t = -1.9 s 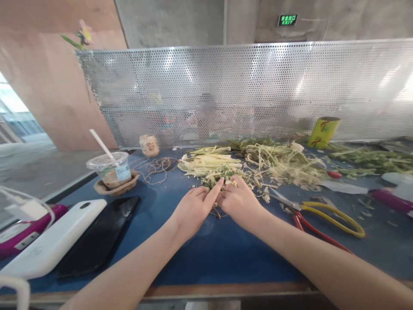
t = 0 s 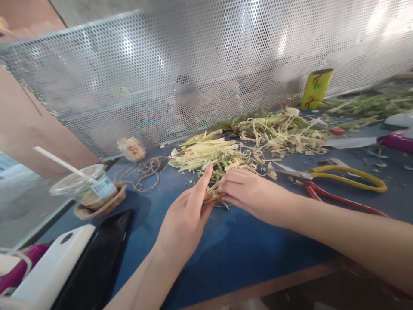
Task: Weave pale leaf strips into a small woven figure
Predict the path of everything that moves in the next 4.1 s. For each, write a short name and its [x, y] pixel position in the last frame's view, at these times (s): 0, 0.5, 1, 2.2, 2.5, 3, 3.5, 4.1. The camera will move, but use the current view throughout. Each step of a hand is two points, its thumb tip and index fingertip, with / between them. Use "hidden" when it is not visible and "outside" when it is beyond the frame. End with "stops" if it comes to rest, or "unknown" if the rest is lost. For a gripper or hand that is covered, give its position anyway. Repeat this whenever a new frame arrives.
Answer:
small woven leaf figure: [215, 198] [216, 199] [218, 199] [217, 197] [212, 197] [219, 185] [218, 193] [223, 201]
wide pale leaf piece: hidden hidden hidden [217, 183] [221, 166] [219, 175] [214, 185] [213, 187]
left hand: [217, 199]/[214, 167] [220, 202]/[218, 168] [218, 202]/[220, 191] [213, 190]/[215, 189] [205, 188]/[201, 176] [211, 197]/[218, 200] [214, 193]/[197, 180] [220, 194]/[219, 189]
right hand: [225, 195]/[223, 197] [227, 201]/[227, 200] [229, 198]/[227, 202] [221, 185]/[217, 183] [227, 169]/[225, 168] [225, 174]/[222, 171] [221, 185]/[217, 182] [229, 193]/[223, 199]

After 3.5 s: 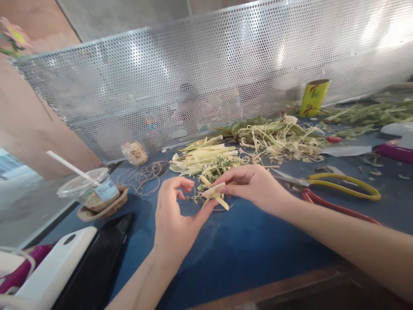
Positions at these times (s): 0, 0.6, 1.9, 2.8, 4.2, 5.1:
small woven leaf figure: [217, 198] [221, 206] [216, 209] [217, 208] hidden hidden
left hand: [213, 198]/[197, 185] [218, 198]/[218, 194] [214, 194]/[211, 195] [214, 199]/[215, 198] [210, 182]/[208, 184] [212, 185]/[212, 184]
right hand: [219, 190]/[216, 187] [227, 198]/[221, 204] [221, 199]/[221, 198] [224, 196]/[228, 203] [216, 188]/[215, 173] [218, 187]/[217, 175]

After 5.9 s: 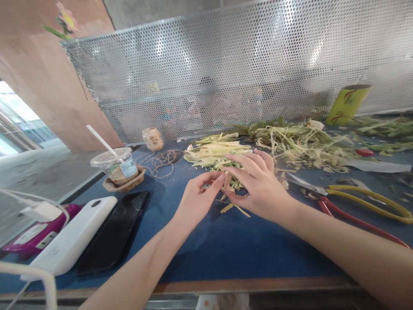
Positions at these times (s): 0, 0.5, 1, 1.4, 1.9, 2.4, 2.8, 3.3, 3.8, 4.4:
left hand: [229, 178]/[229, 178] [232, 187]/[228, 186] [230, 183]/[225, 178] [234, 198]/[230, 160] [228, 192]/[222, 157] [229, 192]/[226, 162] [228, 185]/[227, 170] [231, 179]/[222, 184] [224, 177]/[218, 180] [225, 178]/[231, 180]
right hand: [232, 185]/[229, 172] [229, 193]/[221, 172] [227, 191]/[228, 196] [229, 193]/[232, 200] [234, 182]/[238, 186] [233, 186]/[237, 183] [233, 182]/[238, 183] [238, 175]/[242, 173] [239, 176]/[233, 167] [238, 172]/[235, 173]

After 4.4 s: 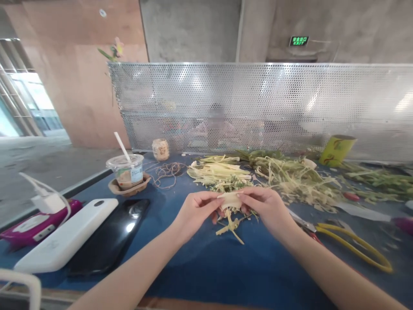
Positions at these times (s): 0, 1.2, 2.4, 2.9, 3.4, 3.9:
wide pale leaf piece: [230, 201] [233, 219] [241, 236] [241, 237] [240, 234] [236, 231]
left hand: [228, 199]/[232, 201] [230, 208]/[229, 206] [235, 225]/[236, 212] [235, 226]/[237, 210] [236, 230]/[236, 210] [232, 222]/[232, 196]
right hand: [239, 195]/[236, 196] [237, 213]/[226, 204] [235, 221]/[235, 223] [237, 224]/[240, 224] [237, 222]/[230, 209] [239, 219]/[233, 216]

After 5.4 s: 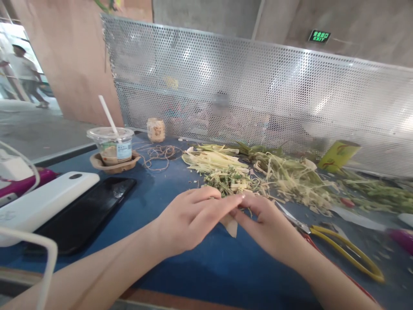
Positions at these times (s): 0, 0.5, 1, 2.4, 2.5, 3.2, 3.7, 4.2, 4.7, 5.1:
wide pale leaf piece: [230, 224] [229, 223] [227, 216] [227, 191] [226, 184] [218, 198] [218, 201] [215, 203] [219, 197] [218, 193]
left hand: [219, 215]/[245, 197] [217, 209]/[235, 177] [217, 210]/[242, 185] [223, 179]/[236, 158] [224, 174]/[239, 152] [217, 187]/[230, 168] [219, 195]/[224, 175] [218, 196]/[221, 177] [218, 192]/[218, 171] [221, 184]/[217, 149]
right hand: [232, 207]/[227, 218] [231, 205]/[227, 217] [232, 207]/[225, 214] [234, 179]/[228, 187] [234, 173]/[230, 183] [220, 190]/[221, 192] [219, 194]/[220, 197] [220, 194]/[222, 199] [220, 188]/[219, 192] [223, 184]/[222, 189]

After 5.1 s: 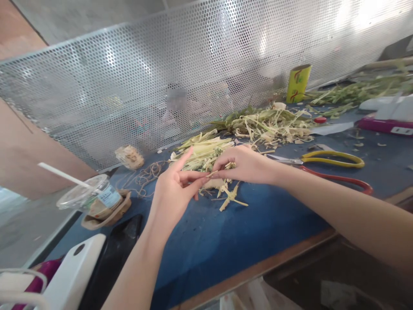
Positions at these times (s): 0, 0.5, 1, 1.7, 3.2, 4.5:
left hand: [212, 175]/[192, 146] [214, 176]/[201, 154] [215, 178]/[205, 161] [215, 179]/[203, 160] [212, 178]/[210, 172] [217, 179]/[215, 177]

